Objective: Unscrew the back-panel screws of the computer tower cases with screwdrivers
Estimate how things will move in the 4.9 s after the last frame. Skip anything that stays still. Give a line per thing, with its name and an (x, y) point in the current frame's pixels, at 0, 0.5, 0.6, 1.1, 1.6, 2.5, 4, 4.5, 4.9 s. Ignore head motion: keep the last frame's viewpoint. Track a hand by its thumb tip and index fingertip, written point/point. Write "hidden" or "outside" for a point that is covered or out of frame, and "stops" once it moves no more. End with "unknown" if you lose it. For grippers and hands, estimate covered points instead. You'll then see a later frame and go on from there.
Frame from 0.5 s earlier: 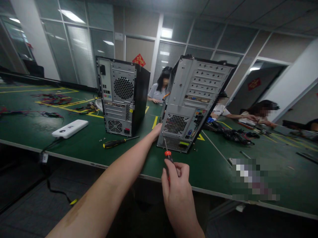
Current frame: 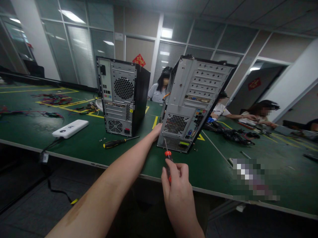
red and black screwdriver: (168, 158) (168, 158) (168, 158) (168, 159) (167, 154) (168, 157) (223, 165) (216, 149) (206, 147)
right hand: (165, 168)/(164, 160) (165, 168)/(165, 161) (164, 169)/(164, 161) (165, 168)/(166, 160) (166, 164)/(166, 160) (166, 163)/(165, 162) (212, 163)/(216, 167) (206, 145)/(207, 142) (197, 147)/(198, 145)

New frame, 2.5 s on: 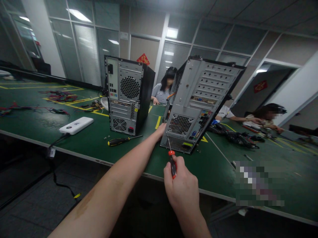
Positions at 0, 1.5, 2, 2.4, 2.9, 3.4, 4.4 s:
red and black screwdriver: (172, 157) (228, 168) (220, 152) (209, 149) (212, 147) (204, 145) (219, 172)
right hand: (170, 163)/(169, 162) (217, 165)/(220, 169) (210, 146)/(211, 144) (200, 149)/(201, 146) (202, 149)/(204, 148) (198, 148)/(201, 146) (203, 164)/(202, 164)

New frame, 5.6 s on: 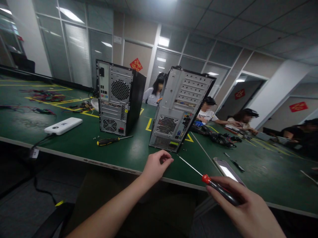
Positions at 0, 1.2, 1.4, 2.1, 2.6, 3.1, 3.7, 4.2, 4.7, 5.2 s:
red and black screwdriver: (208, 180) (206, 182) (207, 181) (206, 152) (190, 142) (189, 142) (189, 143) (189, 143) (197, 159) (201, 166)
right hand: (208, 186)/(207, 179) (206, 186)/(203, 180) (207, 184)/(205, 178) (199, 149)/(202, 150) (177, 141)/(188, 143) (176, 141)/(187, 143) (177, 140)/(187, 143) (177, 141)/(187, 144) (193, 158)/(196, 157) (199, 167)/(200, 165)

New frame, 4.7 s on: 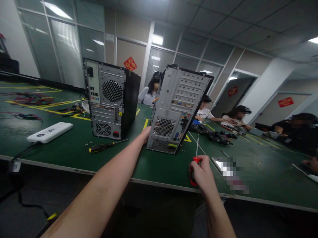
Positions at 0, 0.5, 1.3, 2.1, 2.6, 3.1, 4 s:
red and black screwdriver: (196, 161) (201, 170) (193, 167) (192, 166) (191, 166) (190, 166) (190, 163)
right hand: (192, 161)/(195, 159) (199, 171)/(200, 168) (195, 174)/(193, 166) (193, 172)/(191, 165) (193, 172)/(190, 165) (192, 170)/(190, 163) (192, 170)/(192, 163)

